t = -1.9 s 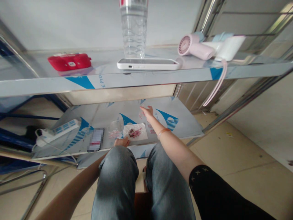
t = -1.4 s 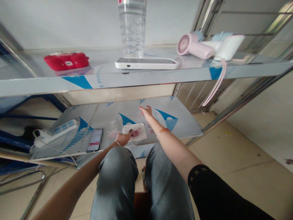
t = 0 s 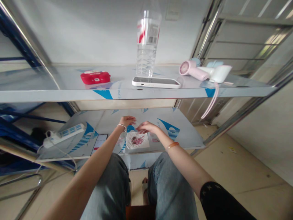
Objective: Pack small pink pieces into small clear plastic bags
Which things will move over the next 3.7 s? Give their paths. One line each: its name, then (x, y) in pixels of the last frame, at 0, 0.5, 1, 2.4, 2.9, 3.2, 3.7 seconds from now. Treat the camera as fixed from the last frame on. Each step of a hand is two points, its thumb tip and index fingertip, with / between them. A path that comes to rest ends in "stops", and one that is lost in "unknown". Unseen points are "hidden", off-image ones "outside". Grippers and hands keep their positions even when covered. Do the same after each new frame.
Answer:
left hand: (136, 119)/(135, 119) (133, 117)/(132, 119) (137, 119)/(136, 122) (133, 126)/(134, 126) (138, 124)/(136, 125) (138, 124)/(136, 125) (140, 125)/(138, 126)

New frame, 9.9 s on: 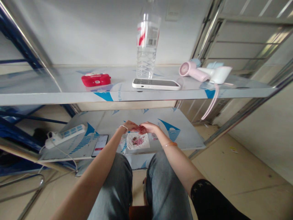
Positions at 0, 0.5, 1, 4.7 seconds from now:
small clear plastic bag with pink pieces: (141, 130) (140, 131) (140, 131) (138, 120)
left hand: (138, 128)/(139, 129) (138, 129)/(139, 131) (137, 128)/(138, 131) (140, 121)/(143, 123)
right hand: (139, 127)/(138, 129) (139, 128)/(138, 131) (138, 129)/(137, 131) (133, 121)/(137, 114)

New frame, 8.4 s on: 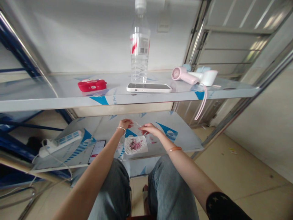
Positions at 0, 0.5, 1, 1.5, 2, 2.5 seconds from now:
small clear plastic bag with pink pieces: (138, 127) (137, 128) (137, 128) (135, 128) (135, 134) (137, 131)
left hand: (134, 120)/(132, 122) (136, 125)/(133, 127) (135, 120)/(133, 123) (131, 124)/(128, 120) (136, 129)/(135, 129) (136, 129)/(134, 129)

